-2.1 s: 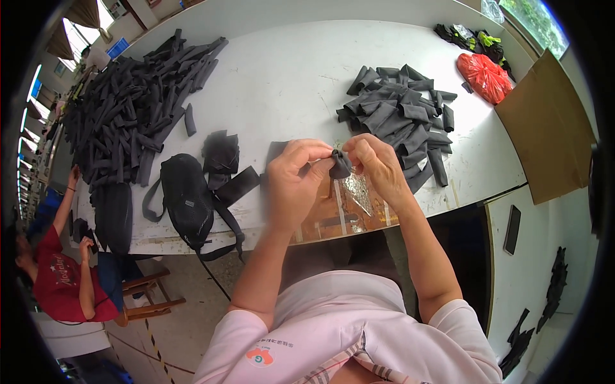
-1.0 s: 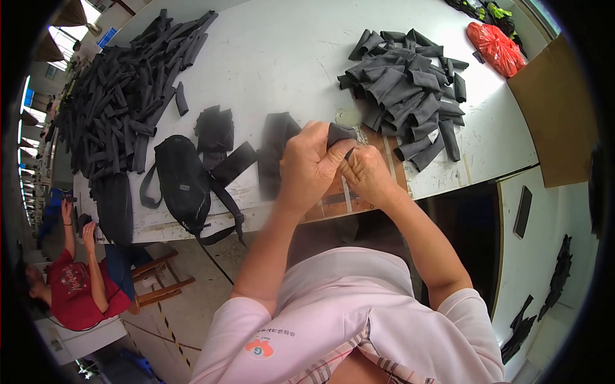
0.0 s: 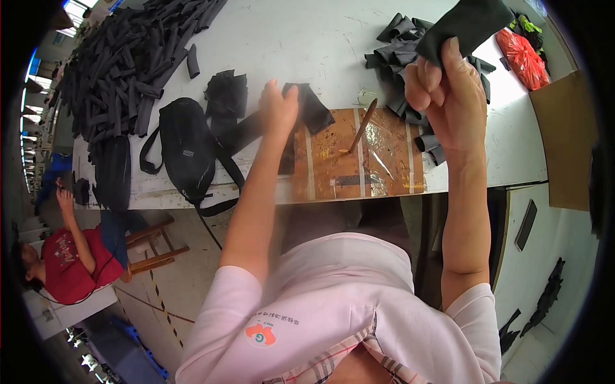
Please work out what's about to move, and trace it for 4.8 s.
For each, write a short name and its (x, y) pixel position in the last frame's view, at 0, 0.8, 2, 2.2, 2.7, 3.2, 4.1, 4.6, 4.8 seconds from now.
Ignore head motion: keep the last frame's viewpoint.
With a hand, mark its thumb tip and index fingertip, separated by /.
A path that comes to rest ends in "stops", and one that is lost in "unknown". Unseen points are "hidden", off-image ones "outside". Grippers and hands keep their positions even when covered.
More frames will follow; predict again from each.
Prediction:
dark gray fabric sleeve: (291, 98) (358, 182) (352, 210) (356, 179) (337, 162) (360, 156) (373, 121) (356, 110) (349, 94)
left hand: (287, 91)/(277, 87) (335, 185)/(338, 178) (345, 208)/(348, 205) (348, 187)/(346, 184) (345, 178)/(344, 170) (342, 172)/(341, 163) (354, 117)/(360, 95) (333, 105)/(339, 100) (331, 102)/(330, 99)
right hand: (435, 57)/(407, 90) (368, 197)/(377, 178) (369, 210)/(368, 196) (359, 193)/(373, 173) (361, 180)/(361, 173) (362, 168)/(362, 180) (389, 101)/(391, 121) (367, 99)/(367, 124) (362, 96)/(365, 120)

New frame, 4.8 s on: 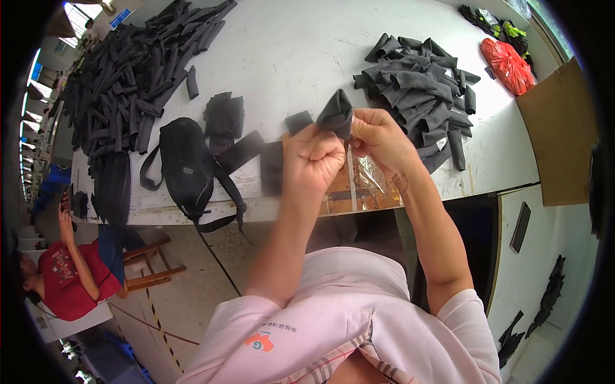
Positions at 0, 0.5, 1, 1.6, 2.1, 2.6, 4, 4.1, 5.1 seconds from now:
dark gray fabric sleeve: (336, 113) (335, 118) (357, 130) (333, 131) (347, 112) (367, 58) stops
dark gray fabric sleeve: (300, 124) (300, 124) (300, 124) (300, 124) (300, 124) (308, 138) (348, 200) (346, 202) (337, 195)
left hand: (320, 121)/(318, 118) (337, 127)/(338, 113) (368, 143)/(359, 131) (308, 117)/(321, 110) (303, 108)/(304, 103) (302, 133)/(302, 128) (330, 195)/(331, 190) (331, 196)/(333, 192) (335, 197)/(335, 192)
right hand: (348, 114)/(352, 137) (353, 138)/(368, 132) (352, 152)/(363, 151) (348, 152)/(365, 150) (359, 130)/(369, 147) (355, 177)/(363, 175) (368, 203)/(365, 192) (365, 205)/(362, 193) (345, 196)/(347, 189)

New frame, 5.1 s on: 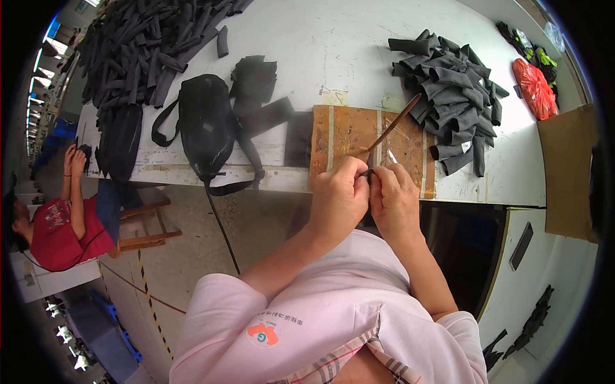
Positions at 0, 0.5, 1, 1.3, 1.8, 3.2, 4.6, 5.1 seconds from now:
dark gray fabric sleeve: (368, 175) (372, 167) (374, 162) (383, 205) (379, 211) (402, 120) (391, 102) hidden
left hand: (362, 177)/(363, 172) (365, 178)/(365, 174) (358, 167)/(360, 159) (369, 211)/(393, 167) (377, 216)/(400, 168) (385, 118)/(382, 99) (352, 93)/(355, 89) (302, 132)/(295, 128)
right hand: (373, 178)/(377, 171) (374, 186)/(376, 178) (379, 170)/(378, 180) (394, 192)/(390, 198) (393, 181)/(388, 187) (396, 116)/(390, 126) (391, 129)/(397, 135) (390, 152)/(390, 155)

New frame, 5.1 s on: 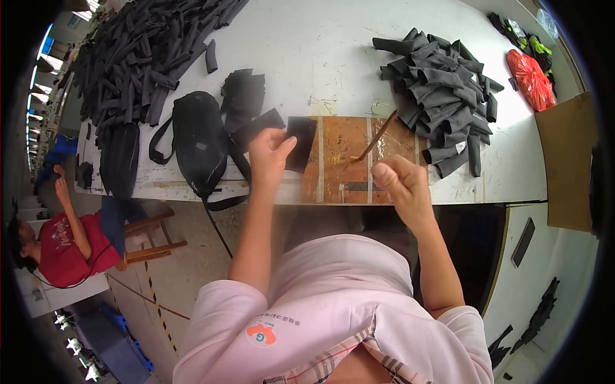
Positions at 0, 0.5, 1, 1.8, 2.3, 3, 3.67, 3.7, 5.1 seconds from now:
dark gray fabric sleeve: (300, 143) (371, 167) (371, 176) (349, 154) (354, 156) (388, 144) (372, 100) (374, 98) (374, 117)
left hand: (294, 144)/(287, 140) (339, 169)/(330, 155) (349, 174)/(353, 173) (350, 181)/(346, 168) (348, 177)/(349, 153) (378, 139)/(372, 118) (350, 94)/(368, 83) (351, 95)/(366, 84) (391, 126)/(393, 114)
right hand: (379, 163)/(381, 164) (374, 175)/(379, 171) (381, 193)/(381, 176) (362, 176)/(362, 173) (371, 167)/(371, 175) (403, 133)/(410, 141) (382, 95)/(382, 115) (384, 96)/(383, 117) (381, 138)/(390, 138)

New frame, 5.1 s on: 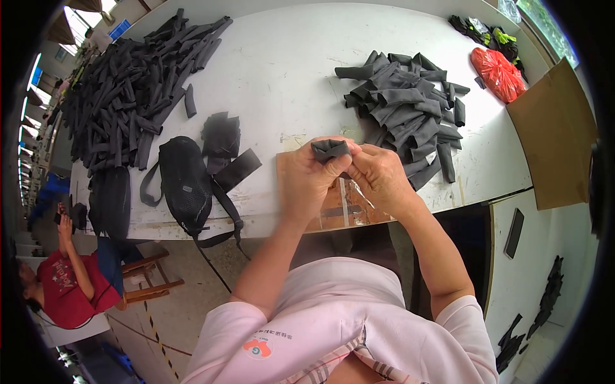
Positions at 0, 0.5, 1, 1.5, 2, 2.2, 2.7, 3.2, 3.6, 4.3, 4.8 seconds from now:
dark gray fabric sleeve: (330, 150) (349, 146) (347, 156) (324, 158) (375, 97) (297, 98) stops
dark gray fabric sleeve: (238, 170) (238, 170) (238, 170) (238, 170) (243, 162) (257, 164) (323, 191) (323, 192) (320, 193) (318, 196) (311, 210)
left hand: (347, 155)/(349, 143) (363, 160)/(362, 149) (359, 157)/(354, 160) (294, 149)/(307, 140) (241, 160)/(233, 153) (253, 163)/(249, 160) (300, 211)/(300, 191) (310, 219)/(312, 208) (309, 220)/(310, 209) (307, 220)/(309, 213) (310, 218)/(305, 214)
right hand: (343, 166)/(352, 164) (344, 171)/(345, 173) (338, 178)/(340, 178) (332, 174)/(345, 176) (379, 132)/(386, 147) (335, 201)/(340, 204) (327, 184)/(318, 190) (327, 187)/(318, 195) (325, 187)/(316, 194) (321, 191)/(313, 199) (314, 221)/(315, 209)

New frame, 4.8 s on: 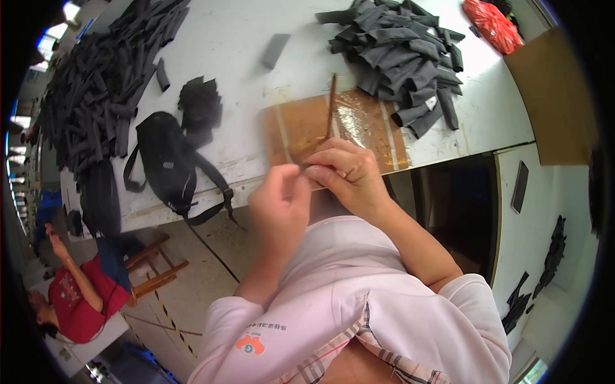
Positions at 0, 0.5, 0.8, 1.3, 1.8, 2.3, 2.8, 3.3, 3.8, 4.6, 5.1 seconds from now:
dark gray fabric sleeve: (303, 167) (297, 147) (301, 132) (300, 152) (320, 142) (318, 156) (291, 178) (317, 160) (321, 162) (375, 178) (330, 74)
left hand: (303, 177)/(297, 173) (292, 168)/(289, 151) (301, 157)/(294, 151) (307, 160)/(309, 141) (308, 154)/(308, 136) (314, 169)/(315, 135) (287, 183)/(314, 150) (329, 169)/(324, 140) (336, 164)/(329, 153) (345, 154)/(381, 133) (307, 62)/(321, 49)
right hand: (307, 179)/(307, 165) (321, 158)/(319, 150) (316, 162)/(318, 155) (325, 157)/(331, 151) (334, 166)/(334, 174) (345, 167)/(345, 175) (344, 181)/(343, 188) (356, 178)/(366, 180) (358, 179)/(365, 182) (393, 144)/(386, 157) (344, 62)/(348, 83)

